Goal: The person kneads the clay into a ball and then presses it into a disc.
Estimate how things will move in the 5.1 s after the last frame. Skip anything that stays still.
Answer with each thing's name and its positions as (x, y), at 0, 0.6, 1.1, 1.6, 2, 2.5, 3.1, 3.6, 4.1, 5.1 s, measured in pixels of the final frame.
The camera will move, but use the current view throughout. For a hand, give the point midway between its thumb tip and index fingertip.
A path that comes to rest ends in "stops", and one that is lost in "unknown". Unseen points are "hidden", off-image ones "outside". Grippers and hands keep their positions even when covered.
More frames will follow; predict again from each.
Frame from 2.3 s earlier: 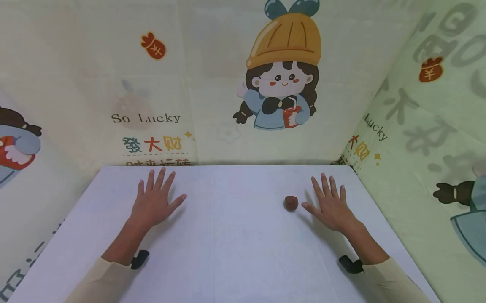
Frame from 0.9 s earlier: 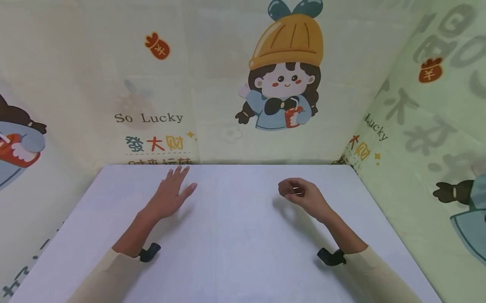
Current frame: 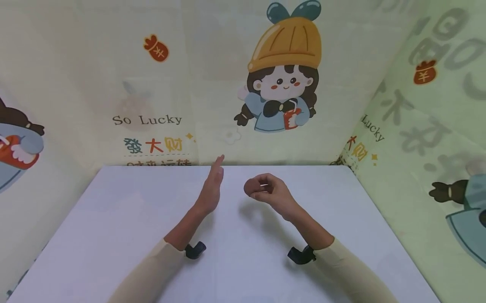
brown clay ball: (251, 188) (243, 194) (242, 192) (255, 195) (251, 195) (246, 196) (251, 196) (257, 196) (251, 197) (249, 196)
left hand: (222, 161) (242, 163) (238, 162) (250, 163) (242, 157) (236, 150) (249, 158) (255, 164) (244, 162) (245, 159)
right hand: (252, 190) (239, 198) (240, 192) (263, 160) (258, 161) (252, 168) (259, 162) (266, 156) (255, 162) (254, 162)

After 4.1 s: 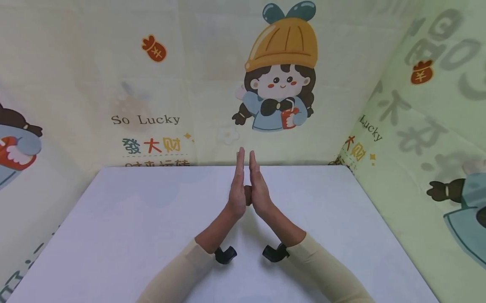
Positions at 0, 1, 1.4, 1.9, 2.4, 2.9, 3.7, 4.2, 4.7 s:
brown clay ball: (248, 195) (246, 194) (251, 192) (254, 191) (254, 192) (248, 193) (242, 188) (244, 188) (250, 188)
left hand: (241, 160) (243, 158) (247, 163) (249, 165) (248, 166) (240, 157) (232, 146) (238, 152) (247, 158)
right hand: (252, 160) (251, 160) (259, 150) (263, 145) (260, 147) (249, 153) (247, 157) (248, 156) (258, 148)

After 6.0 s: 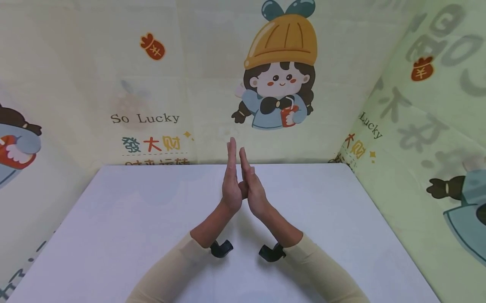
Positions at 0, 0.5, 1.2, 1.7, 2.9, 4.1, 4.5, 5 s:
brown clay ball: (243, 190) (241, 191) (247, 191) (253, 190) (247, 187) (241, 179) (244, 181) (244, 183)
left hand: (232, 151) (227, 149) (243, 157) (250, 161) (239, 154) (237, 146) (242, 153) (240, 152)
right hand: (245, 158) (243, 164) (251, 158) (261, 147) (253, 152) (246, 146) (252, 142) (249, 146)

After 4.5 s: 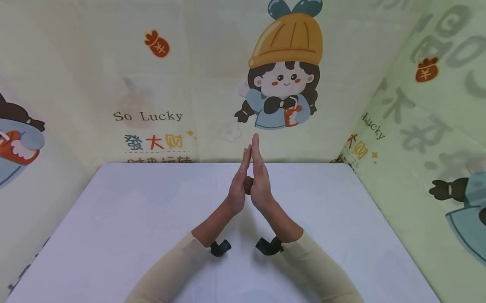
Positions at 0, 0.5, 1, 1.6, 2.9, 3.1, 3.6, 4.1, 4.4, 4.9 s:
brown clay ball: (248, 185) (248, 187) (243, 185) (238, 182) (253, 186) (254, 186) (247, 186) (242, 184) (242, 184) (248, 187)
left hand: (246, 156) (244, 156) (235, 147) (226, 136) (251, 161) (250, 161) (239, 150) (231, 140) (231, 141) (242, 148)
right hand: (256, 146) (254, 150) (247, 157) (244, 162) (264, 145) (263, 145) (254, 156) (249, 163) (248, 167) (255, 166)

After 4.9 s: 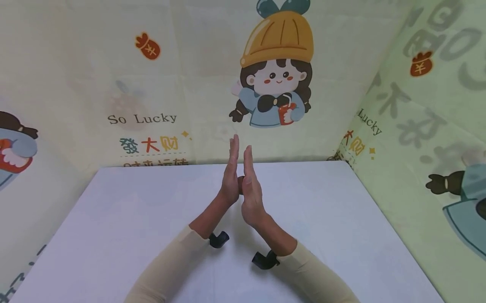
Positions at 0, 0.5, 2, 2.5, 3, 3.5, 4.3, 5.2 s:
brown clay ball: (241, 185) (244, 185) (242, 179) (236, 178) (235, 178) (244, 181) (247, 177) (241, 180)
left hand: (234, 146) (244, 153) (235, 143) (226, 135) (228, 140) (242, 153) (243, 155) (232, 149)
right hand: (246, 163) (250, 158) (248, 151) (243, 158) (241, 158) (250, 147) (255, 139) (246, 151)

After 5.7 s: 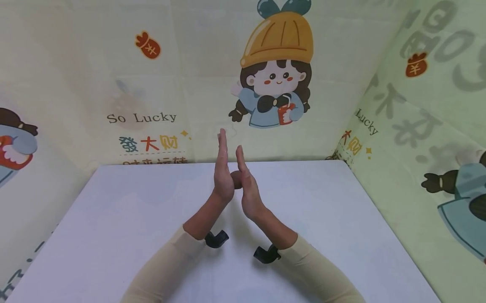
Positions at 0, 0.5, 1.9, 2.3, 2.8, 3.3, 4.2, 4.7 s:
brown clay ball: (236, 179) (232, 179) (248, 182) (256, 180) (249, 178) (240, 176) (234, 175) (240, 174)
left hand: (222, 140) (217, 137) (244, 160) (249, 163) (240, 153) (228, 140) (225, 139) (235, 145)
right hand: (241, 158) (238, 163) (256, 142) (264, 133) (255, 144) (246, 149) (242, 154) (248, 144)

